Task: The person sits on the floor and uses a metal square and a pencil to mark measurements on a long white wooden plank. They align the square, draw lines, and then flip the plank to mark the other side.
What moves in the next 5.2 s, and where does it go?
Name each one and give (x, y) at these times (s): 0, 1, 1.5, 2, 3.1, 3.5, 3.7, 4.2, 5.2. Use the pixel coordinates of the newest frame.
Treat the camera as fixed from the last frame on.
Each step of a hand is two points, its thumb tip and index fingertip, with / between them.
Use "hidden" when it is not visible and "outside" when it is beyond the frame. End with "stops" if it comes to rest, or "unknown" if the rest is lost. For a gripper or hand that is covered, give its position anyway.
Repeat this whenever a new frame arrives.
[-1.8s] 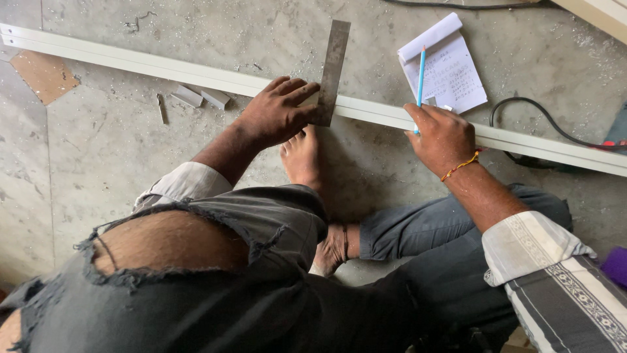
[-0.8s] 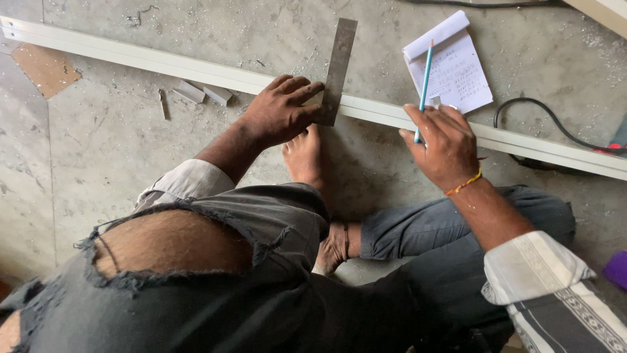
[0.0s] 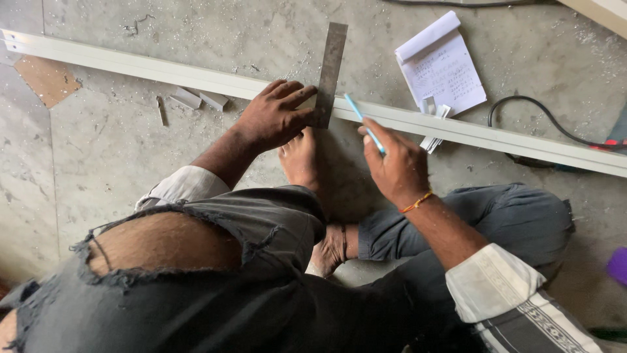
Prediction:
long white plank with pencil marks: (355, 111) (351, 110) (378, 118) (379, 118) (299, 97) (298, 96) (299, 96) (382, 112) (360, 109)
blue pencil: (364, 124) (446, 92) (445, 90) (443, 90) (354, 88) (350, 72) (351, 87) (467, 82) (520, 141)
metal try square: (329, 76) (329, 76) (373, 85) (373, 86) (367, 120) (366, 124) (383, 52) (371, 82) hidden
left hand: (307, 129)/(321, 119) (307, 130)/(320, 119) (343, 129)/(362, 121) (343, 130)/(362, 121) (342, 129)/(367, 125) (343, 130)/(365, 125) (345, 129)/(363, 122) (345, 124)/(353, 108) (144, 4)/(187, 7)
right hand: (367, 140)/(365, 119) (434, 141)/(435, 113) (435, 140)/(436, 115) (433, 139)/(435, 117) (347, 85)/(355, 67) (348, 83)/(347, 59) (344, 93)/(346, 69) (441, 116)/(456, 90) (479, 195)/(508, 160)

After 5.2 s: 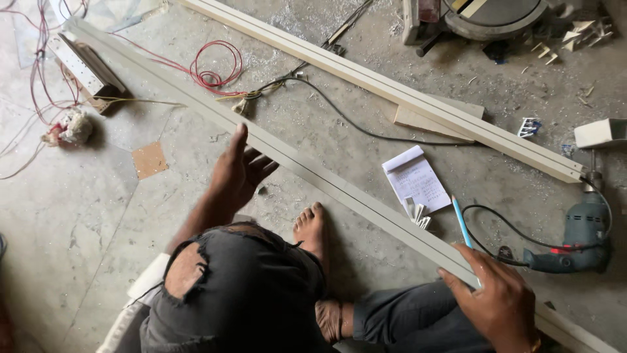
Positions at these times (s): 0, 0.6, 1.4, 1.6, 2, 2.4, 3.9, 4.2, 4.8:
long white plank with pencil marks: (353, 198) (350, 151) (361, 181) (372, 190) (385, 195) (385, 192) hidden (399, 203) (398, 203)
blue pencil: (463, 230) (468, 235) (483, 263) (544, 243) (588, 272) (551, 301) (534, 138) (532, 140) (529, 141)
left hand: (240, 132)/(258, 136) outside (244, 2)/(254, 2) (254, 9)/(262, 2) (268, 12)/(278, 6) (275, 13)/(283, 9) unknown
right hand: (443, 271)/(459, 244) (439, 309)/(456, 256) (481, 272)/(467, 247) (602, 253)/(557, 231) outside/(587, 277) (600, 294)/(544, 295) (453, 159)/(444, 150) (453, 158)/(444, 151) (445, 161)/(437, 152)

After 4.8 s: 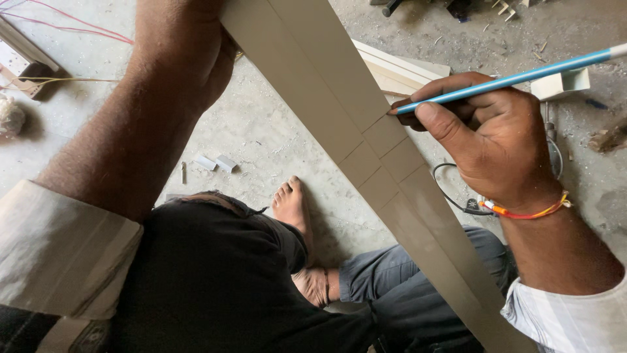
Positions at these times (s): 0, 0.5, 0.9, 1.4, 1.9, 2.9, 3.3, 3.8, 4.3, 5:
long white plank with pencil marks: (378, 162) (377, 161) (376, 161) (375, 161) (373, 162) (359, 158) (360, 157) (364, 158) (368, 159) (368, 161)
blue pencil: (507, 81) (516, 77) (516, 85) (515, 101) (514, 118) (493, 125) (492, 130) (479, 90) (462, 76) (458, 75)
right hand: (424, 111)/(415, 103) (425, 111)/(418, 103) (425, 115)/(420, 114) (431, 132)/(424, 121) (437, 150)/(428, 136) (428, 159)/(422, 146) (430, 163)/(422, 151) (439, 109)/(419, 106) (428, 98)/(415, 91) (420, 101)/(411, 94)

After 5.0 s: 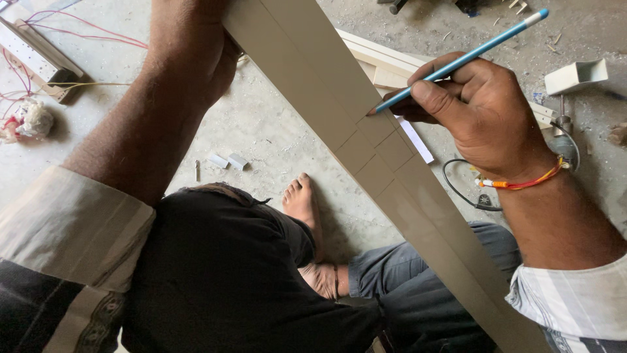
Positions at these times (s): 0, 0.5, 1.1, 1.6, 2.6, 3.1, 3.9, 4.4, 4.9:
blue pencil: (458, 64) (458, 69) (471, 95) (471, 99) (473, 116) (479, 112) (509, 62) (481, 69) (481, 69)
right hand: (421, 90)/(412, 85) (425, 98)/(416, 91) (436, 119)/(427, 108) (438, 126)/(429, 115) (447, 142)/(436, 130) (462, 131)/(450, 122) (455, 92)/(452, 85) (428, 98)/(430, 87) (429, 96)/(432, 84)

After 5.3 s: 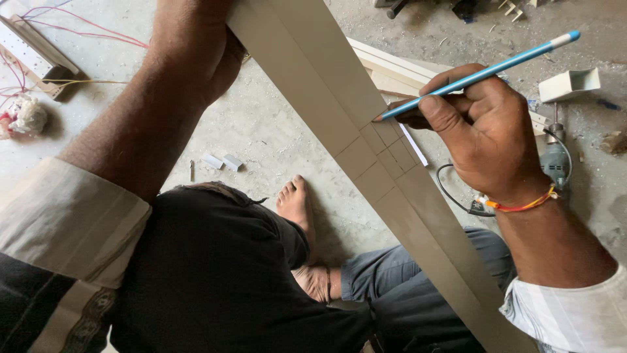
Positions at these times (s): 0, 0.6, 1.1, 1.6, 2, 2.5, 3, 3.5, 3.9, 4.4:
blue pencil: (475, 77) (483, 104) (487, 123) (487, 124) (486, 127) (485, 123) (485, 130) (549, 110) (581, 176) (470, 246)
right hand: (429, 107)/(431, 95) (439, 129)/(439, 116) (447, 146)/(445, 129) (448, 149)/(446, 133) (450, 152)/(447, 137) (451, 153)/(450, 138) (452, 155)/(448, 141) (507, 133)/(497, 122) (556, 178)/(547, 171) (418, 270)/(411, 227)

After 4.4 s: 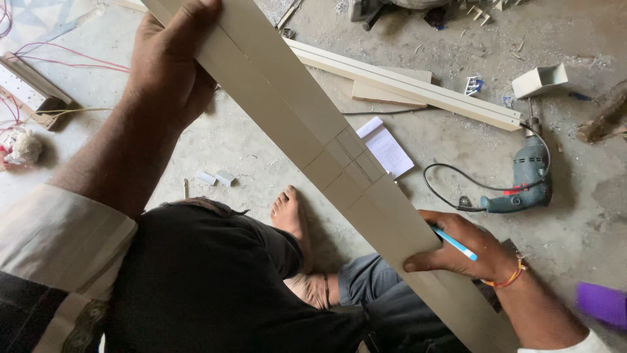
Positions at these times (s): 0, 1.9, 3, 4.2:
long white plank with pencil marks: (344, 171) outside (351, 159) (353, 165)
blue pencil: (454, 242) outside (557, 177) (490, 103)
right hand: (405, 270)/(397, 228) (595, 187)/(618, 141) (569, 161)/(500, 154) (412, 133)/(414, 123)

